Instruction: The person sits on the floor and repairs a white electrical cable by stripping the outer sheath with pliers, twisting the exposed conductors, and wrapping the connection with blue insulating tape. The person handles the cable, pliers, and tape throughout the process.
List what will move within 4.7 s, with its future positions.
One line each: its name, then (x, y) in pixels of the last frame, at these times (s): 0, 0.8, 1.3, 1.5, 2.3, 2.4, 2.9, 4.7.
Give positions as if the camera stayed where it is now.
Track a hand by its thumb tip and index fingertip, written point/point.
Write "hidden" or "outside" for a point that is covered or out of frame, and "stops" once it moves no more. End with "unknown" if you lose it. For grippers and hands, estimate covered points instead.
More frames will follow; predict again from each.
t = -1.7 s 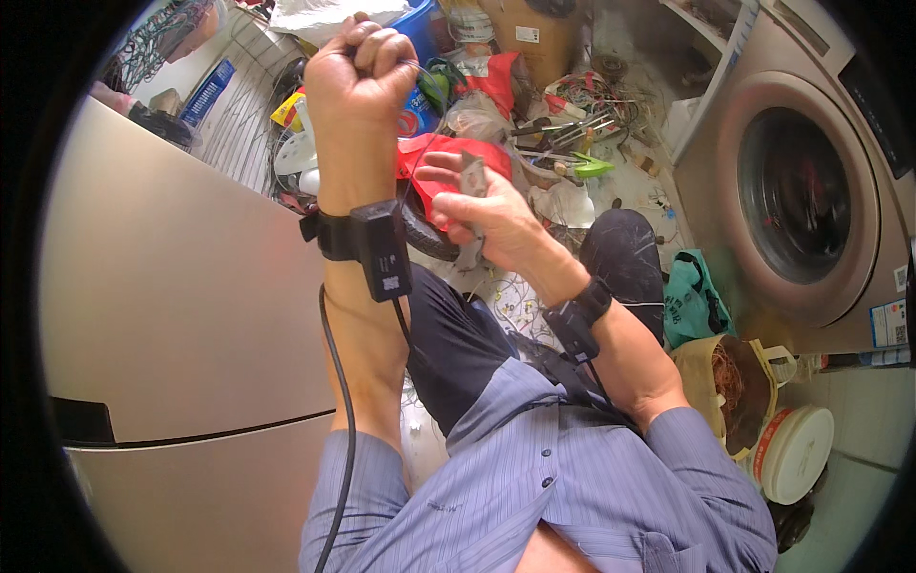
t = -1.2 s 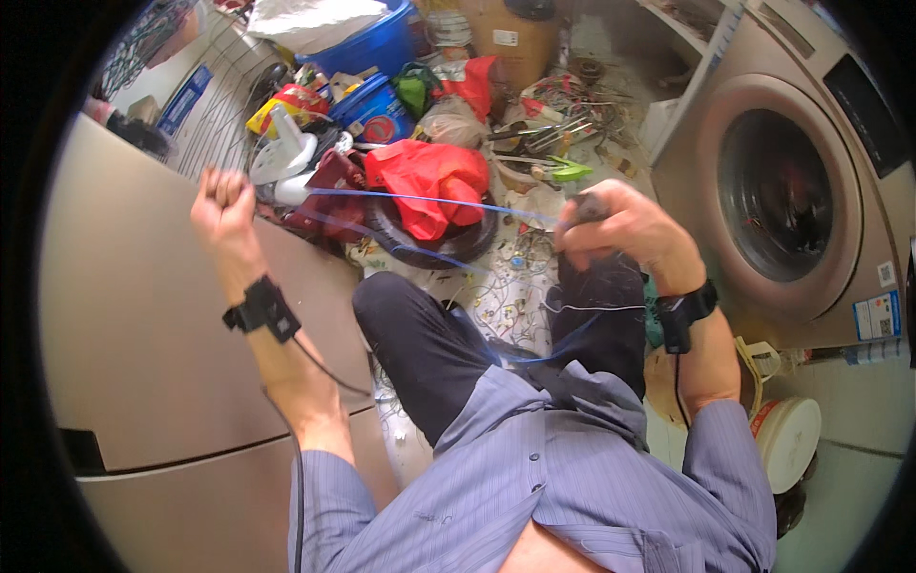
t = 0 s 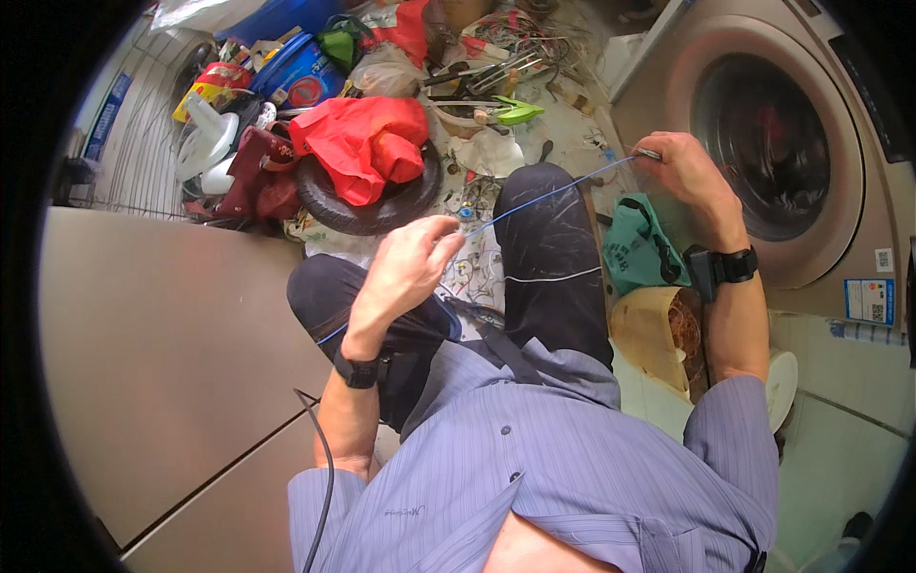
thin blue wire: (530, 203) (542, 227) (530, 239) (528, 250) (538, 234) (540, 237) (552, 217) (545, 232)
metal utility knife: (648, 153) (601, 187) (566, 222) (569, 209) (587, 173) (589, 173) (605, 183) (558, 235)
left hand: (454, 236)/(451, 230) (527, 233)/(529, 244) (501, 260)/(507, 264) (488, 281)/(493, 286) (508, 264)/(508, 259) (510, 267)/(511, 261) (541, 235)/(545, 249) (537, 234)/(531, 238)
right hand: (641, 160)/(641, 150) (597, 199)/(603, 182) (561, 236)/(569, 211) (567, 219)/(572, 201) (567, 187)/(577, 174) (566, 187)/(575, 173) (572, 187)/(583, 183) (558, 250)/(568, 227)

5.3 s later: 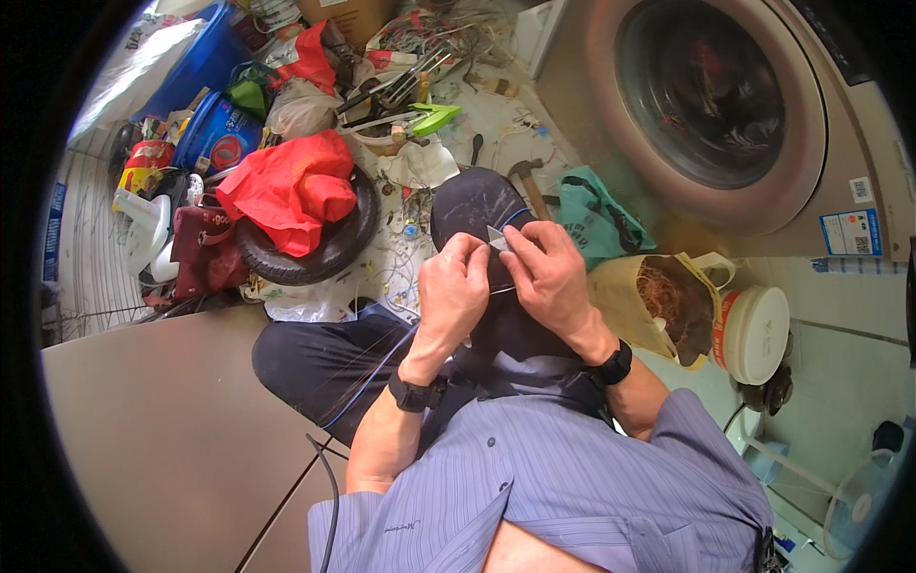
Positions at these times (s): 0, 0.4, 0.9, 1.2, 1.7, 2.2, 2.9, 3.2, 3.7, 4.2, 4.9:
thin blue wire: (490, 245) (486, 255) (475, 273) (465, 289) (445, 319) (425, 336) (478, 272) (494, 261) (499, 254) (483, 268) (498, 252)
metal utility knife: (501, 242) (502, 239) (503, 237) (503, 238) (508, 236) (511, 234) (516, 229) (524, 229) (521, 230) (513, 234) (523, 231)
left hand: (483, 247)/(481, 251) (475, 262)/(474, 266) (450, 304)/(450, 307) (430, 337)/(431, 339) (388, 397)/(391, 403) (348, 439)/(351, 444) (438, 256)/(428, 230) (484, 271)/(470, 255) (484, 271)/(481, 268) (456, 306)/(457, 302) (463, 290)/(457, 266)
right hand: (509, 256)/(511, 231) (510, 253)/(513, 228) (511, 253)/(513, 226) (511, 253)/(513, 226) (513, 251)/(517, 225) (516, 248)/(520, 225) (521, 244)/(525, 221) (527, 243)/(533, 220) (525, 245)/(531, 222) (519, 252)/(525, 226) unknown

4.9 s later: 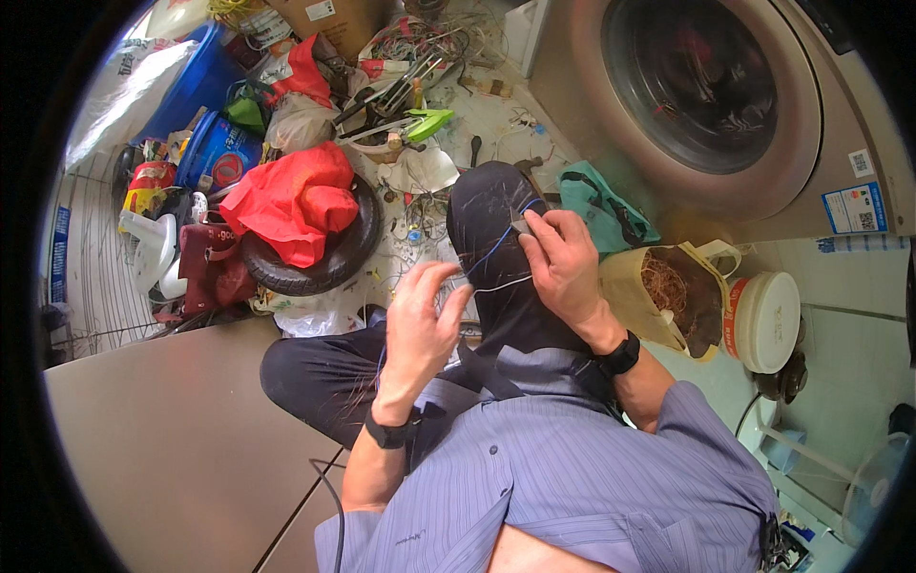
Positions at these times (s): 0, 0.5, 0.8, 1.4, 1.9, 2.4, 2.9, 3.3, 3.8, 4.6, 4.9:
thin blue wire: (496, 253) (505, 241) (500, 243) (516, 239) (520, 225) (517, 233) (511, 234) (518, 235) (514, 226) (529, 226) (526, 226)
metal utility knife: (520, 230) (526, 227) (528, 225) (559, 204) (573, 175) (550, 192) (545, 224) (532, 274) (512, 331) (525, 245) (518, 247)
left hand: (463, 292)/(455, 269) (497, 257)/(491, 250) (485, 273)/(482, 272) (503, 258)/(508, 249) (503, 254)/(512, 258) (502, 246)/(508, 253) (503, 248)/(510, 256) (505, 251)/(512, 258) (500, 243)/(507, 247) (506, 247)/(512, 257) (505, 253)/(512, 262)

